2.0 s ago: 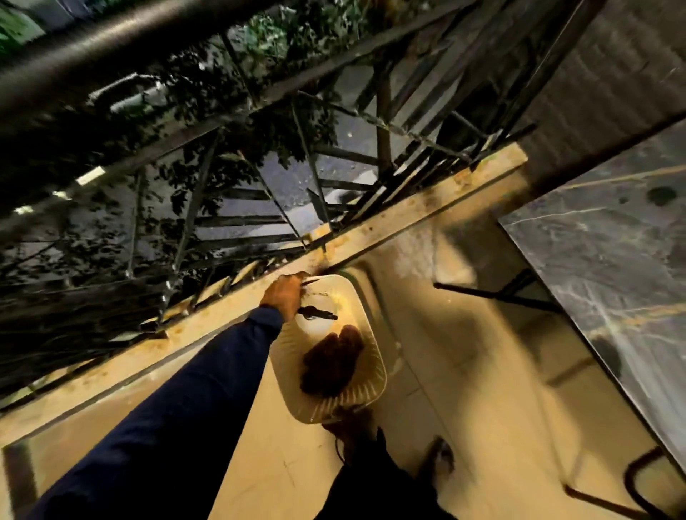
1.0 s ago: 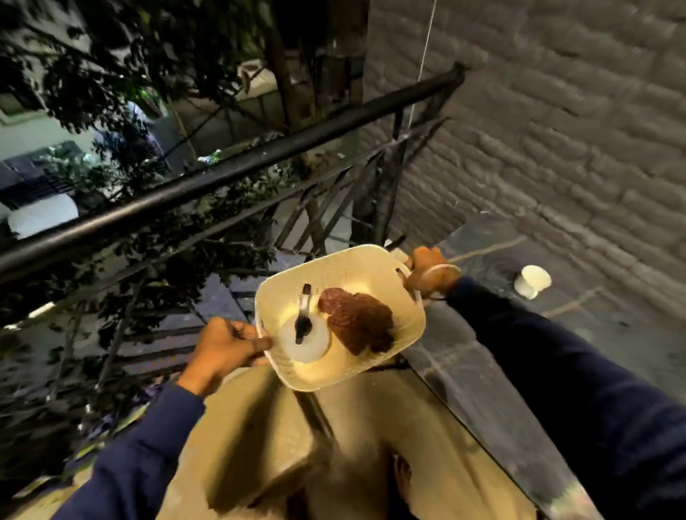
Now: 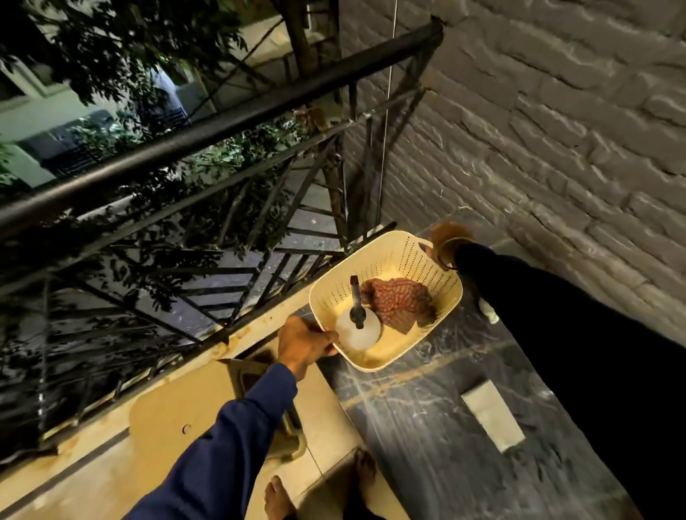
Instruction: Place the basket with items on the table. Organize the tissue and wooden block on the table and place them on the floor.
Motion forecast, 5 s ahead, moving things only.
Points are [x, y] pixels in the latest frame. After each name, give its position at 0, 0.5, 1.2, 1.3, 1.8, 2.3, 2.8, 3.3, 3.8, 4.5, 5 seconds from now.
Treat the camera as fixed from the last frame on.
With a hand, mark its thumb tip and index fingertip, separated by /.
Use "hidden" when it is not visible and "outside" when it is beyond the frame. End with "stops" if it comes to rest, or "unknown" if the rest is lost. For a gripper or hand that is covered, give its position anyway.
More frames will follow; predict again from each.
folded white tissue: [493, 415] [493, 415] [493, 415] [493, 415] [492, 413] [484, 413] [599, 447] [602, 472] [584, 465] [581, 469] [578, 461]
left hand: [338, 339]/[335, 332] [337, 333]/[331, 331] [385, 302]/[389, 291] [415, 323]/[417, 312] [486, 420]/[502, 413] [515, 422]/[526, 408] [653, 486]/[619, 465] [633, 510]/[636, 484] [588, 495]/[635, 466] [597, 495]/[591, 485] [594, 498]/[590, 489]
right hand: [422, 247]/[436, 246] [428, 253]/[436, 243] [595, 337]/[575, 373] [625, 395]/[585, 427] outside outside [647, 516]/outside [616, 513]/[639, 517] [614, 517]/[630, 508] [609, 507]/[635, 510] [610, 495]/[604, 502]

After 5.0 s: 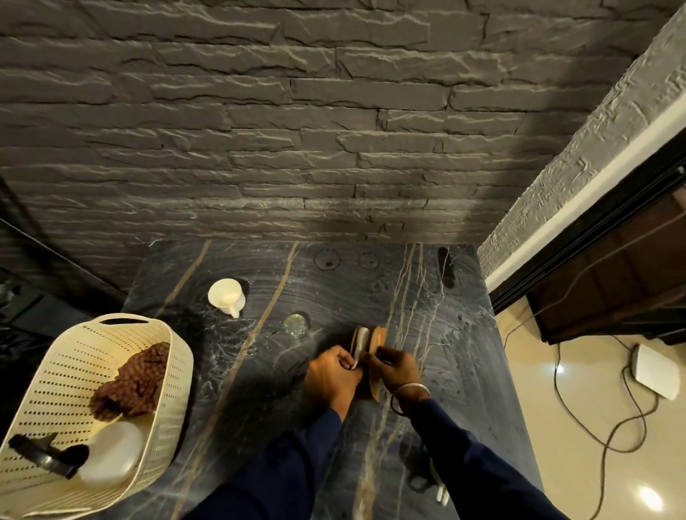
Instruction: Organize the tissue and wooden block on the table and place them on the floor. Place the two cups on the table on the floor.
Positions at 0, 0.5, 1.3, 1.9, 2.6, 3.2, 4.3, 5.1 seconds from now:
folded white tissue: [360, 343] [364, 345] [370, 338] [242, 384] outside outside hidden hidden
wooden napkin holder: [371, 361] [367, 359] [363, 357] [245, 427] outside outside outside outside
small clear glass shaker: [296, 324] [296, 324] [236, 372] [160, 432] outside outside outside outside
left hand: [360, 368]/[352, 367] [373, 383]/[362, 365] [307, 336]/[299, 317] [182, 441]/[158, 409] outside outside outside [258, 373]/[253, 333]
right hand: [363, 356]/[367, 363] [367, 356]/[367, 365] [346, 353]/[369, 350] [219, 426]/[248, 389] outside outside outside [392, 447]/[401, 413]

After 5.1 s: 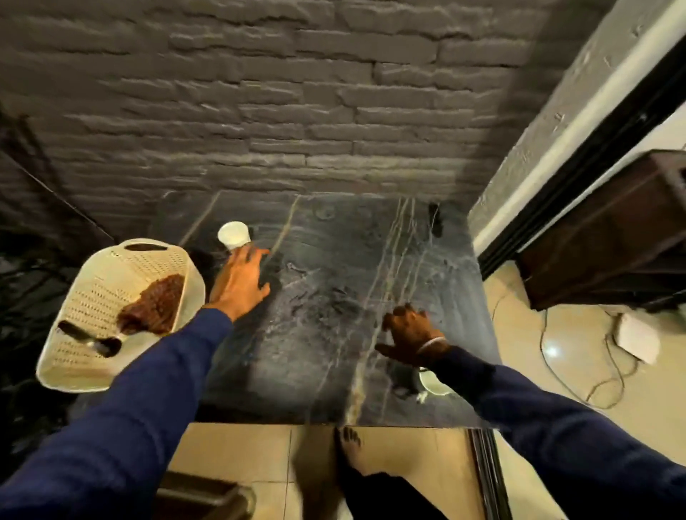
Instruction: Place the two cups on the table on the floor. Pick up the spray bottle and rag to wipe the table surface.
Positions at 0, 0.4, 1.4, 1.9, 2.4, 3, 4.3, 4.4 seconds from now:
small white cup: [234, 236] [242, 236] [270, 248] [115, 480] outside outside outside hidden
pale grey-green mug: [433, 382] [429, 375] [393, 334] [165, 453] outside outside outside hidden
left hand: [265, 289]/[261, 255] [264, 272]/[250, 220] [286, 264]/[275, 238] [136, 505]/[105, 470] outside outside outside outside
right hand: [378, 348]/[388, 326] [429, 408]/[413, 351] [397, 357]/[383, 318] [201, 464]/[176, 421] outside outside outside outside

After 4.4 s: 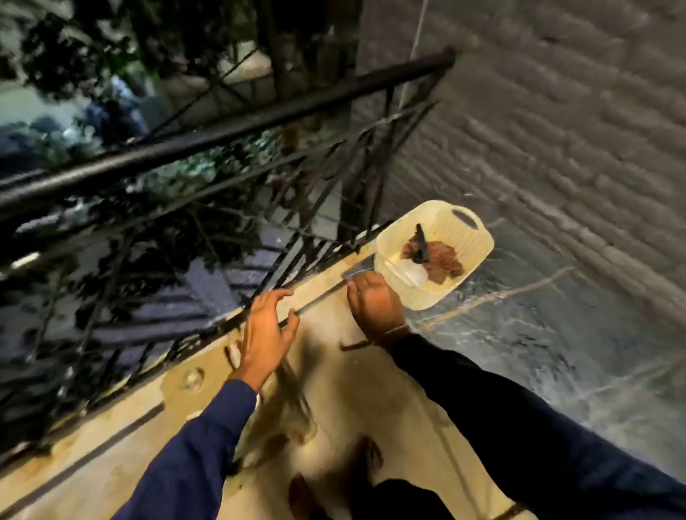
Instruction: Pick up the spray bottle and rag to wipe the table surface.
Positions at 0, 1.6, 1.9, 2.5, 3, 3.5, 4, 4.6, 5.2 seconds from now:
white spray bottle with black nozzle: [413, 265] [495, 216] [572, 235] [685, 380] outside outside outside outside outside
reddish-brown checked rag: [439, 261] [412, 241] [424, 268] [523, 313] [629, 362] [635, 380] [640, 375] [653, 356] [629, 347]
left hand: [292, 312]/[291, 294] [440, 219]/[446, 218] [454, 273]/[448, 250] unknown
right hand: [352, 283]/[357, 290] [498, 188]/[505, 183] [582, 206]/[584, 206] outside outside outside outside outside outside

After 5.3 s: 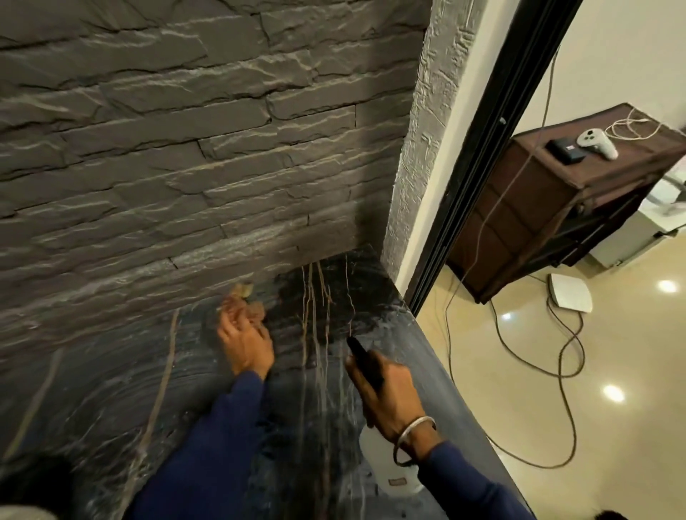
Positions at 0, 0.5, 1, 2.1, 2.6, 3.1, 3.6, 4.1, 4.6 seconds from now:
white spray bottle with black nozzle: [388, 445] [380, 436] [391, 406] outside outside outside outside outside outside
reddish-brown checked rag: [242, 309] [358, 298] [251, 290] [341, 352] [302, 379] [418, 408] [375, 337] [479, 448] [526, 517]
left hand: [262, 330]/[245, 317] [365, 318]/[368, 292] [271, 314]/[247, 288] [357, 372]/[350, 349] [316, 412]/[311, 382] [426, 438]/[427, 405] [372, 356]/[380, 331] [453, 459]/[477, 443] outside
right hand: [348, 363]/[354, 373] [359, 364]/[359, 363] [352, 337]/[350, 346] [393, 452]/[395, 462] [432, 491]/[438, 486] outside outside outside/[518, 518] outside

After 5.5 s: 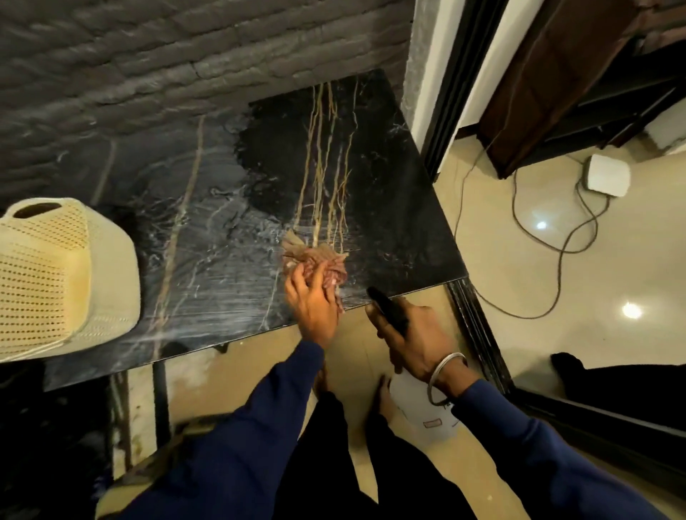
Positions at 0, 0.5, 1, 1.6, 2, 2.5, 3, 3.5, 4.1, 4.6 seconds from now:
white spray bottle with black nozzle: [422, 393] [392, 397] [409, 399] [292, 326] [307, 276] [304, 195] [271, 190] [244, 165] [203, 104] [196, 118]
reddish-brown checked rag: [316, 267] [279, 295] [351, 279] [265, 245] [226, 219] [311, 171] [200, 190] [258, 150] [237, 117] [123, 138]
left hand: [326, 284]/[322, 265] [286, 300]/[275, 286] [360, 295]/[362, 274] [283, 256]/[278, 243] [224, 213]/[219, 210] [316, 185]/[318, 169] [201, 194]/[191, 186] [261, 156]/[261, 143] [248, 123]/[244, 111] [141, 145]/[116, 138]
right hand: [372, 306]/[381, 319] [329, 320]/[341, 327] [352, 317]/[363, 328] [252, 267]/[256, 256] [269, 223]/[267, 214] [258, 152]/[264, 161] [233, 159]/[244, 175] [220, 138]/[211, 124] [175, 73]/[188, 84] [175, 112]/[172, 108]

